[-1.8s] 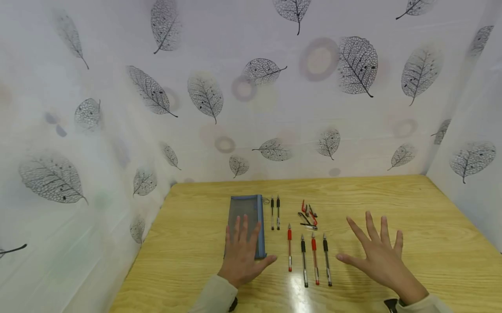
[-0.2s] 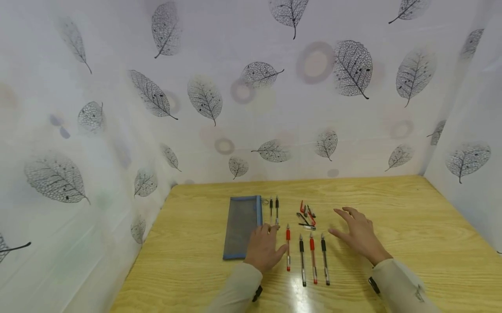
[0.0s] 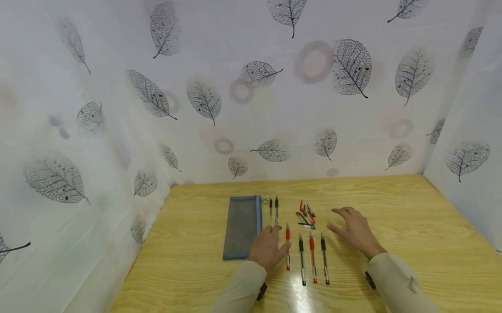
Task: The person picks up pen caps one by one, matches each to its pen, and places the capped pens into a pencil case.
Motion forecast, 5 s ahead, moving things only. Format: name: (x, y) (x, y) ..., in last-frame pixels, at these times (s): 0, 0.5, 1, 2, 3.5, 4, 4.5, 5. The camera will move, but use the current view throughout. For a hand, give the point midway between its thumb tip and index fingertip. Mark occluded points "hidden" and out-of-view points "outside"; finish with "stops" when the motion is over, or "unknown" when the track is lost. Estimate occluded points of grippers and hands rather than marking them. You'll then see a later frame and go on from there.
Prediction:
right hand: (330, 218) (324, 216) (320, 217) (313, 219) (314, 223) (315, 222) (310, 217) (304, 214)

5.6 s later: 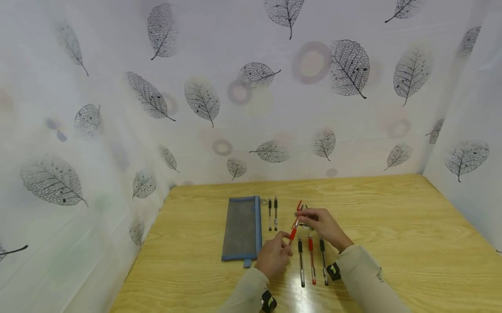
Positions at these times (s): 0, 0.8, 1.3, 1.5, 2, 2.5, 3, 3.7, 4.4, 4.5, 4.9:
red gel pen: (289, 244) (289, 249) (287, 251) (286, 252) (288, 251) (287, 250) (283, 251) (279, 255) (276, 258) (277, 259) (280, 262)
pen cap with red clip: (298, 220) (295, 224) (293, 228) (293, 230) (292, 230) (291, 229) (289, 231) (285, 235) (282, 238) stops
left hand: (291, 242) (295, 248) (294, 250) (294, 251) (293, 250) (292, 249) (289, 252) (285, 257) (281, 260) stops
right hand: (296, 217) (294, 219) (291, 221) (291, 222) (291, 222) (290, 220) (288, 223) (283, 229) (281, 233) stops

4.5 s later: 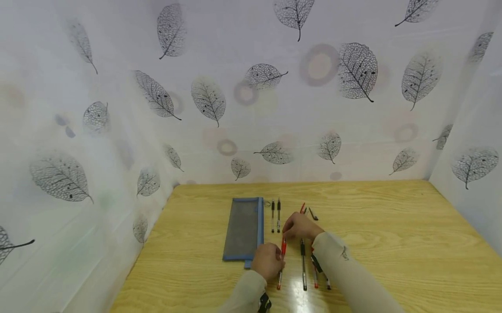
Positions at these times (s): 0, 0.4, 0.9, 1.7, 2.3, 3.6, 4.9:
left hand: (282, 261) (283, 259) (286, 256) (302, 252) (305, 256) (312, 262) (307, 253)
right hand: (283, 235) (283, 235) (284, 235) (301, 221) (313, 217) (314, 220) (312, 230)

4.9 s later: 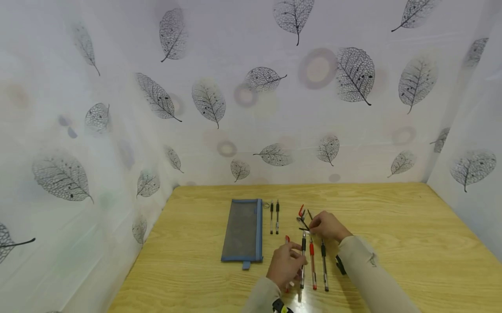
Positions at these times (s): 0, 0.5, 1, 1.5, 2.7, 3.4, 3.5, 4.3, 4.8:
black gel pen: (303, 260) (299, 260) (296, 257) (292, 257) (289, 259) (294, 258) (294, 258) (296, 263) (295, 263)
pen cap with black clip: (307, 230) (307, 231) (307, 231) (308, 227) (300, 228) (299, 233) (299, 234) (299, 240) (299, 240)
left hand: (306, 255) (301, 255) (299, 251) (294, 251) (293, 253) (299, 255) (299, 256) stops
right hand: (310, 231) (309, 234) (310, 234) (312, 230) (305, 226) (299, 226) (298, 227) stops

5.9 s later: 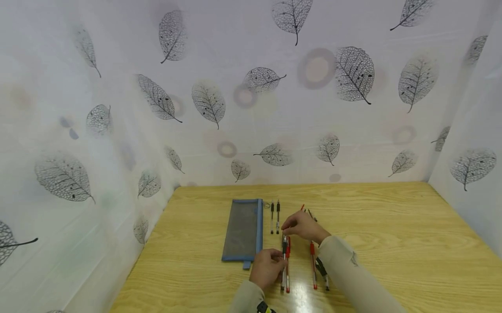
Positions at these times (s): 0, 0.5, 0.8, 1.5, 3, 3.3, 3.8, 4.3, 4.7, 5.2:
black gel pen: (284, 261) (281, 261) (279, 260) (280, 261) (279, 252) stops
left hand: (287, 259) (285, 262) (285, 262) (285, 261) (309, 257) (314, 259) (318, 263) (317, 266) (319, 268) (316, 261)
right hand: (282, 231) (279, 236) (279, 237) (279, 237) (300, 224) (309, 221) (314, 220) stops

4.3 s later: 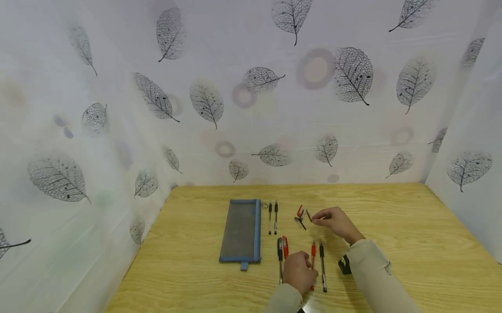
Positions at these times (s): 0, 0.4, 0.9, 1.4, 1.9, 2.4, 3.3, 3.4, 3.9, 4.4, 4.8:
red gel pen: (313, 264) (311, 264) (309, 259) (307, 257) (303, 255) stops
left hand: (314, 267) (316, 269) (314, 262) (311, 259) (305, 258) stops
right hand: (312, 220) (313, 220) (312, 219) (310, 213) (303, 210) (301, 214) (303, 214) (303, 214) (303, 213) (305, 207) (308, 210)

